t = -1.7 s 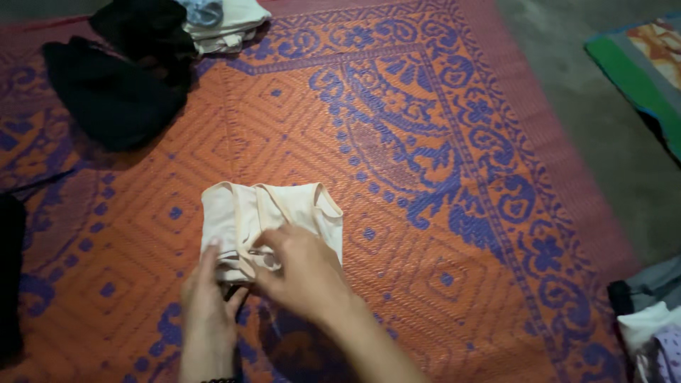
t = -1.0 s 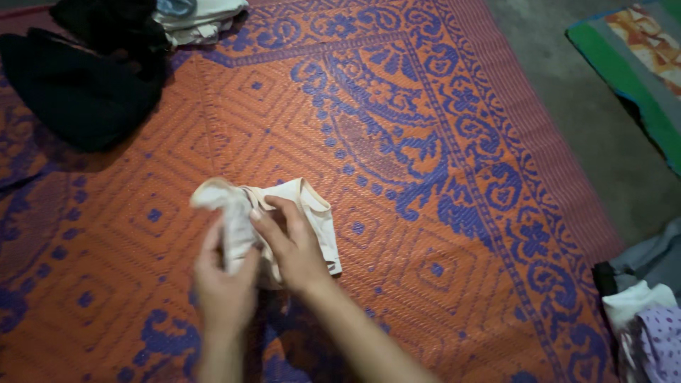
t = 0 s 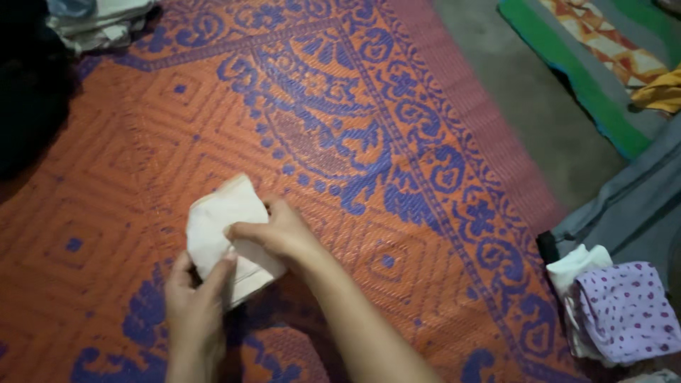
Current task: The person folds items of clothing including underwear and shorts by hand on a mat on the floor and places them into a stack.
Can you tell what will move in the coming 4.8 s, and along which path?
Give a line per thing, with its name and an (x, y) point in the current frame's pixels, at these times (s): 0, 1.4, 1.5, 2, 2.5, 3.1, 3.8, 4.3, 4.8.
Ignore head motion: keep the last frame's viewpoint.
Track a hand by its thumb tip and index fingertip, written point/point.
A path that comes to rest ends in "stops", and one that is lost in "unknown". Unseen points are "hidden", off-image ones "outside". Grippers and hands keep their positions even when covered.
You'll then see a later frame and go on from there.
cream undergarment: (232, 236) (533, 210) (533, 210) (533, 210) (533, 210) (524, 206) (505, 215) (548, 218) (552, 223)
gray pants with black cuffs: (628, 207) outside outside outside outside outside stops
left hand: (234, 260)/(220, 244) (514, 269)/(517, 229) (513, 270)/(515, 229) (520, 271)/(522, 229) (518, 268)/(522, 224) (522, 265)/(519, 216) (519, 268)/(508, 213) (518, 268)/(506, 209) (494, 244)/(501, 212)
right hand: (233, 229)/(244, 215) (594, 209)/(594, 214) (610, 193)/(606, 197) (565, 230)/(573, 205) (575, 226)/(572, 181) (527, 223)/(523, 184) (531, 205)/(548, 196) (552, 227)/(588, 196) (520, 271)/(524, 250)

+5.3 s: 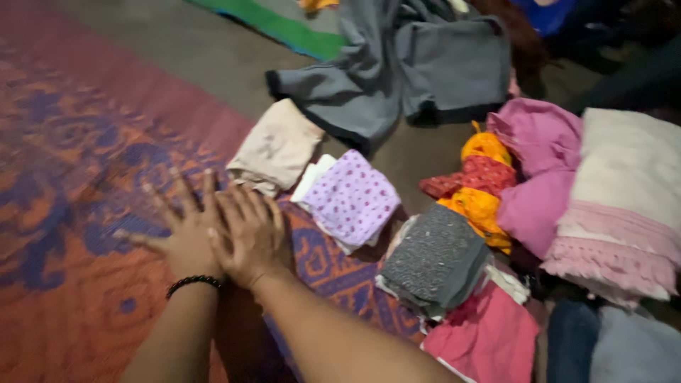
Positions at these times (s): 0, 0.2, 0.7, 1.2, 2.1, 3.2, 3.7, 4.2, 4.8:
left hand: (229, 217)/(209, 171) (200, 245)/(176, 207) outside outside outside outside outside outside outside
right hand: (209, 230)/(220, 191) (187, 251)/(207, 194) (165, 254)/(175, 201) (158, 257)/(148, 216) unknown

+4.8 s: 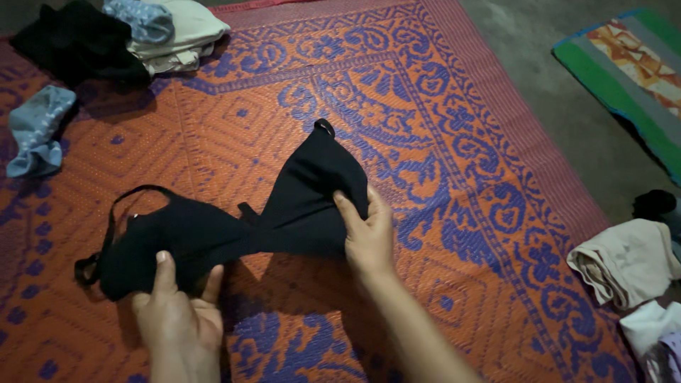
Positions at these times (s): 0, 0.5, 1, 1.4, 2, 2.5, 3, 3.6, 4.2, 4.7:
black bra: (255, 226) (264, 225) (244, 232) (213, 238) (195, 236) (213, 239) (249, 215) (302, 208) (260, 212) (248, 215)
left hand: (159, 251)/(156, 255) (170, 256)/(174, 231) (191, 243)/(229, 209) (212, 240)/(215, 226) (192, 241)/(193, 232) (203, 240)/(225, 223) (157, 255)/(175, 235) (66, 301)/(53, 316) (260, 274)/(224, 228) (202, 247)/(228, 217)
right hand: (338, 191)/(336, 175) (364, 176)/(351, 173) (312, 194)/(299, 184) (300, 251)/(293, 240) (362, 223)/(361, 205) (286, 235)/(302, 269) (336, 202)/(330, 202) (362, 193)/(367, 187) (299, 222)/(293, 202) (284, 221)/(285, 228)

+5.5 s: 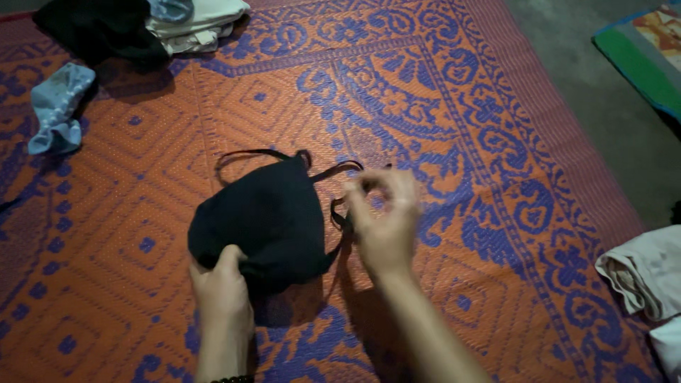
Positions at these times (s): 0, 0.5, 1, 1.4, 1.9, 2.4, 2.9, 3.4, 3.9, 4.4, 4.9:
black bra: (264, 226) (284, 232) (278, 201) (195, 192) (150, 209) (187, 206) (186, 222) (202, 204) (190, 214) (219, 212) (225, 208)
left hand: (238, 253)/(230, 242) (277, 245)/(263, 222) (275, 241)/(264, 219) (225, 234)/(215, 236) (198, 230)/(207, 198) (247, 231)/(245, 222) (230, 242)/(224, 226) (245, 231)/(248, 210) (235, 230)/(249, 219) (276, 237)/(280, 219) (234, 239)/(220, 220)
right hand: (345, 191)/(363, 188) (302, 218)/(303, 201) (299, 207)/(307, 186) (274, 272)/(287, 243) (249, 247)/(261, 274) (326, 193)/(326, 199) (355, 190)/(355, 189) (319, 198)/(319, 204) (304, 207)/(295, 235) (307, 205)/(300, 228) (339, 196)/(354, 199)

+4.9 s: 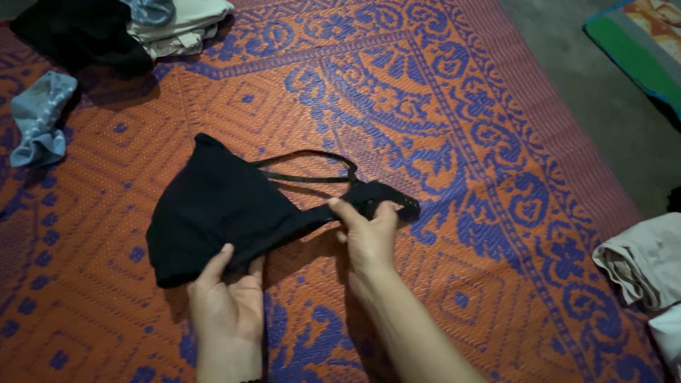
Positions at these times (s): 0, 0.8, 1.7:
black bra: (218, 215) (273, 202) (275, 231)
left hand: (229, 246)/(214, 227) (272, 239)/(263, 216) (256, 241)/(245, 222)
right hand: (334, 199)/(350, 202) (283, 244)/(284, 218) (357, 180)/(342, 162)

